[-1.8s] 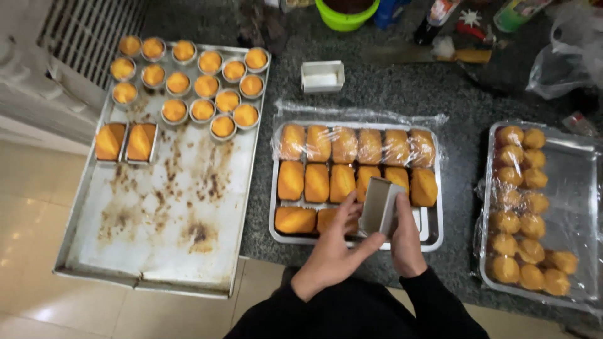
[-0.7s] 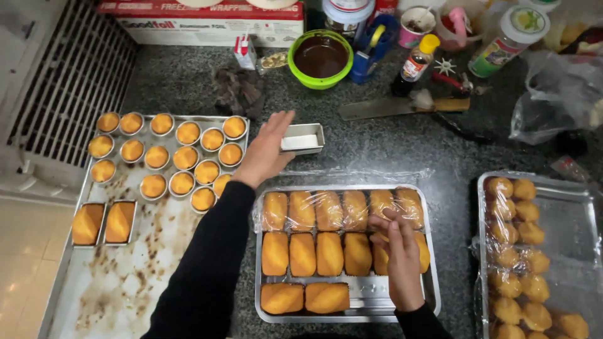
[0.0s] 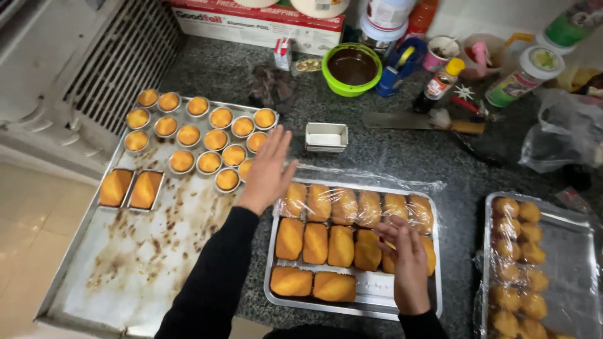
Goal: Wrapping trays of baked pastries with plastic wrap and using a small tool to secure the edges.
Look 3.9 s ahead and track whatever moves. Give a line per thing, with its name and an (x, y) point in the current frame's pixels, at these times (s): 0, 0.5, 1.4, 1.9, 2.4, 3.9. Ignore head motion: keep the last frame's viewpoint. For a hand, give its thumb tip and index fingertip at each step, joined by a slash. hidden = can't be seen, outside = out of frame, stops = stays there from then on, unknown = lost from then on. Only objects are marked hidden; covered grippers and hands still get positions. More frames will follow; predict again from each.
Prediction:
small rectangular metal loaf tin: (145, 192) (157, 180) (258, 259) (401, 317) (425, 327) (425, 299)
golden mini loaf cake: (145, 189) (156, 179) (245, 263) (382, 313) (411, 328) (378, 290)
left hand: (298, 160)/(290, 130) (171, 179)/(148, 159) (264, 285)/(242, 230) (388, 318)/(379, 281) (418, 328)/(416, 305) (368, 336)/(359, 308)
right hand: (406, 228)/(391, 219) (375, 234)/(363, 226) (302, 276)/(298, 253) (403, 305)/(396, 298) (429, 316)/(428, 315) (451, 295)/(428, 278)

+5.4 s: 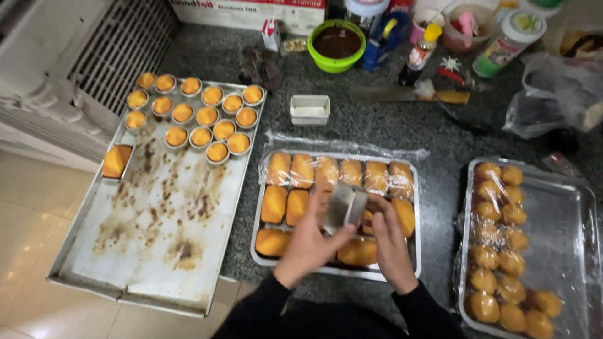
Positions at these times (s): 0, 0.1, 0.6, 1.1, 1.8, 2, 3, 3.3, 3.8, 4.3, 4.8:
small rectangular metal loaf tin: (344, 209) (320, 174) (319, 102) (309, 104) stops
small rectangular metal loaf tin: (117, 164) (117, 164) (117, 164) (117, 164) (124, 149) (147, 145) (434, 284) (428, 281) (444, 281) (460, 268) (438, 268)
golden mini loaf cake: (116, 161) (116, 161) (116, 161) (116, 161) (121, 148) (142, 145) (417, 285) (413, 283) (413, 282) (411, 256) (403, 257)
left hand: (355, 227)/(326, 179) (330, 196)/(307, 142) (305, 112)/(326, 77) (212, 122)/(191, 94) (137, 158)/(103, 130) (164, 154)/(139, 126) (417, 274)/(412, 254) (412, 272)/(406, 254) (416, 285)/(403, 251) (397, 269)/(434, 242) (389, 257)/(429, 241)
right hand: (377, 214)/(367, 198) (390, 204)/(379, 189) (424, 194)/(413, 186) (408, 192)/(401, 185) (377, 192)/(370, 188) (362, 190)/(357, 187) (435, 262)/(427, 269) (431, 260)/(422, 265) (449, 258)/(437, 253) (491, 257)/(454, 249) (469, 254)/(437, 248)

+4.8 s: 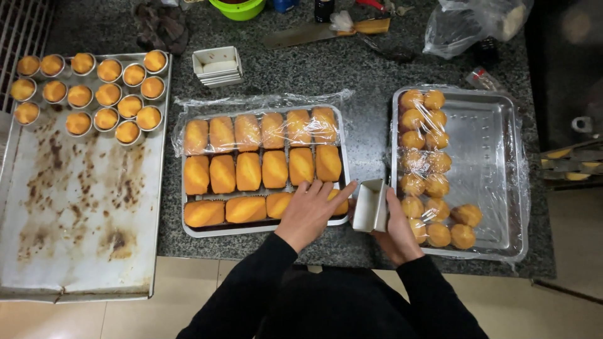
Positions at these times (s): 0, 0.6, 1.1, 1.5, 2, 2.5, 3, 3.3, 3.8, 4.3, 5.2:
small rectangular metal loaf tin: (370, 206) (376, 200) (316, 145) (215, 64) stops
clear plastic wrap sheet: (261, 121) (261, 121) (261, 121) (261, 121) (261, 121) (268, 127) (255, 109) (253, 141) (266, 178) stops
left hand: (324, 206)/(355, 182) (329, 216)/(352, 185) (328, 165)/(289, 111) (215, 94)/(214, 41) (224, 81)/(227, 37) (193, 112)/(190, 96) (153, 93)/(154, 86) (134, 185)/(139, 177) (169, 264)/(177, 256) (167, 256)/(170, 254) (189, 258)/(190, 256)
right hand: (394, 187)/(369, 187) (399, 179)/(373, 182) (333, 132)/(325, 122) (339, 103)/(338, 94) (348, 96)/(348, 95) (353, 98)/(348, 85) (364, 78)/(365, 77) (382, 165)/(377, 162) (381, 226)/(377, 219) (369, 223)/(381, 210) (378, 220)/(373, 229)

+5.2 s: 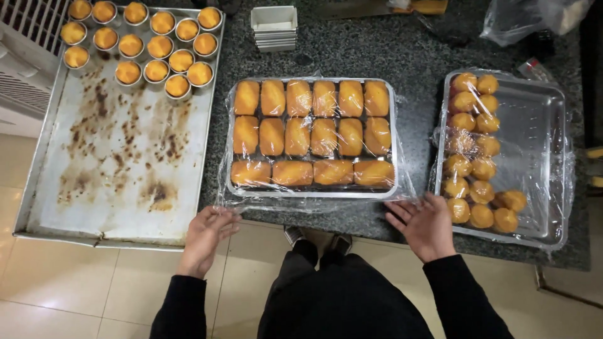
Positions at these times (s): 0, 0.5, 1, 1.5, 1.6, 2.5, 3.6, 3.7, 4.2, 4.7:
left hand: (231, 213)/(230, 212) (201, 200)/(222, 195) (232, 212)/(228, 208) (225, 189)/(224, 187) (225, 187)/(225, 184) (223, 177)/(223, 177) (223, 158)/(227, 194) (218, 160)/(217, 184) (243, 154)/(243, 154) (299, 145)/(296, 141)
right hand: (425, 193)/(417, 203) (405, 201)/(407, 204) (390, 203)/(405, 191) (395, 191)/(394, 189) (402, 186)/(400, 179) (402, 174)/(403, 170) (404, 154)/(413, 165) (415, 137)/(414, 139) (398, 113)/(398, 116) (404, 114)/(404, 114)

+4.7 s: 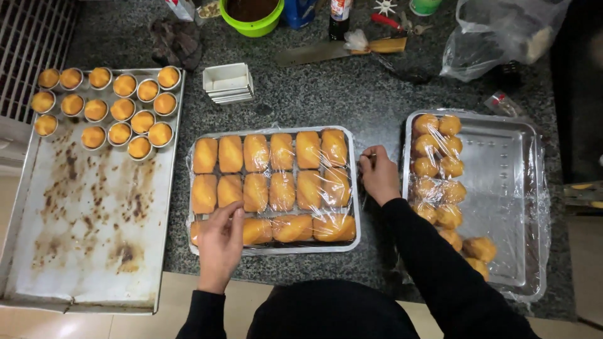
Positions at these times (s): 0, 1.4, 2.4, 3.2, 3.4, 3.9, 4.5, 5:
clear plastic wrap sheet: (271, 190) (270, 193) (271, 190) (270, 193) (272, 193) (287, 193) (294, 191) (293, 193)
left hand: (241, 213)/(243, 204) (249, 227)/(255, 217) (249, 232)/(255, 222) (255, 241)/(258, 230) (283, 217)/(288, 211) (353, 154)/(352, 154) (380, 154)/(368, 156) (382, 154)/(370, 154)
right hand: (364, 157)/(366, 156) (370, 153)/(368, 149) (354, 140)/(351, 135) (361, 165)/(358, 167) (357, 176)/(357, 177) (350, 178)/(344, 177) (373, 201)/(373, 197) (365, 186)/(358, 185)

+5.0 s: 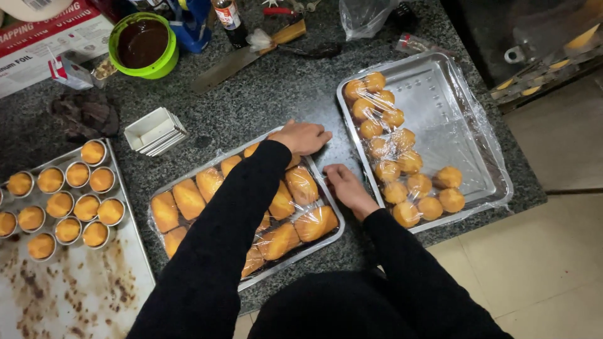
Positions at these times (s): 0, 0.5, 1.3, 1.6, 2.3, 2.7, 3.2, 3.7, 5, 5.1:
clear plastic wrap sheet: (266, 207) (267, 210) (255, 220) (234, 234) (219, 231) (201, 248) (207, 246) (205, 246) (230, 227) (225, 232)
left hand: (332, 132)/(322, 137) (335, 133)/(322, 138) (310, 135)/(310, 117) (207, 227)/(209, 215) (155, 256)/(171, 252) (178, 288)/(189, 274) (185, 288)/(190, 284) (194, 278)/(203, 276) (178, 241)/(182, 229) (176, 256)/(180, 243)
right hand: (330, 167)/(324, 169) (339, 190)/(334, 202) (342, 208)/(341, 199) (330, 201)/(330, 207) (187, 147)/(212, 134) (144, 220)/(140, 221) (160, 225)/(163, 221) (145, 237)/(161, 227) (167, 204)/(174, 199) (166, 204)/(174, 198)

